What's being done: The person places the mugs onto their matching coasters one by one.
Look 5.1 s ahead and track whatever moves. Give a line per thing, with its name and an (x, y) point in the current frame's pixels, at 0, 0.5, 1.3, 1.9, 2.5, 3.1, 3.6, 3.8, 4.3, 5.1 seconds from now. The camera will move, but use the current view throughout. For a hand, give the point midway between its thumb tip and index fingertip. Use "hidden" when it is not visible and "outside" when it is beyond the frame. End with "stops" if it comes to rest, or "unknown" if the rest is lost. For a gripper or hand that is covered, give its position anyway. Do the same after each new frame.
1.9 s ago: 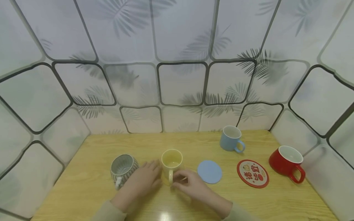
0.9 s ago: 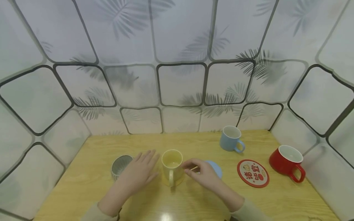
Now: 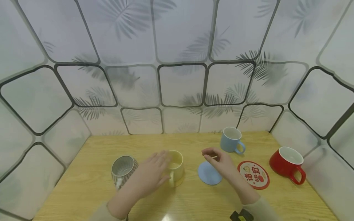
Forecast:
left hand: (171, 166) (181, 170) (193, 178) (201, 183) (204, 184) (205, 183) unknown
right hand: (203, 153) (214, 149) (227, 146) (236, 146) (244, 145) stops

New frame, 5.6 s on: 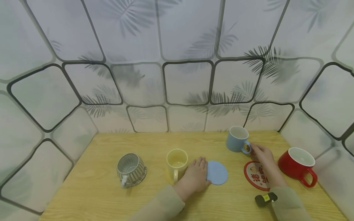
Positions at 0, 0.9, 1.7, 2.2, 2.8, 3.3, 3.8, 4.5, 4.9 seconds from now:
light blue mug: (237, 139) (237, 139) (237, 139) (237, 141) (235, 143) (235, 143) (234, 144) (231, 148) (229, 151)
right hand: (251, 143) (246, 143) (243, 147) (241, 148) (237, 150) (235, 151) (233, 152) (230, 160) (229, 163)

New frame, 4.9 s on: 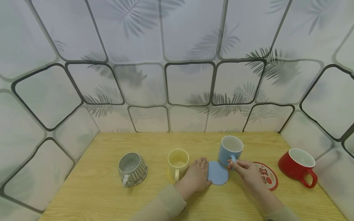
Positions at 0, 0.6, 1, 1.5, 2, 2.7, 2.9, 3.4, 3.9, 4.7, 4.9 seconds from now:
light blue mug: (230, 152) (228, 157) (226, 159) (222, 163) stops
right hand: (230, 163) (227, 168) (225, 171) (222, 174) (220, 177) unknown

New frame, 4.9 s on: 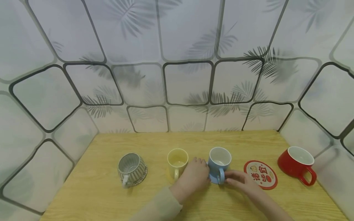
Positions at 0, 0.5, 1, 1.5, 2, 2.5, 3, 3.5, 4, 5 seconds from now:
left hand: (206, 173) (207, 170) (210, 167) (219, 167) (228, 174) (236, 181) (242, 186) (245, 190) (251, 193) (255, 189)
right hand: (224, 176) (229, 173) (234, 167) (245, 161) (253, 159) (264, 157) (277, 156) (288, 157) (297, 158) (321, 165)

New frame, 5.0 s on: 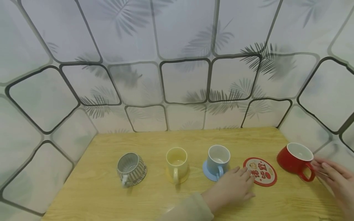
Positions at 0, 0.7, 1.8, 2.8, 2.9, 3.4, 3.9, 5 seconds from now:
left hand: (254, 187) (256, 180) (252, 173) unknown
right hand: (319, 161) (324, 166) (320, 170) unknown

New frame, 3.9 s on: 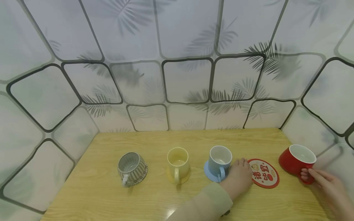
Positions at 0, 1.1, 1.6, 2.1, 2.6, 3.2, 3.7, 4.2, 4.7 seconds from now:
red mug with white interior: (297, 161) (296, 161) (292, 161) (289, 162) (287, 160) (280, 158) (276, 160) (271, 162) (268, 165)
right hand: (305, 170) (301, 170) (298, 170) (296, 170) (295, 168) (290, 168) (285, 170) (280, 171) (278, 175)

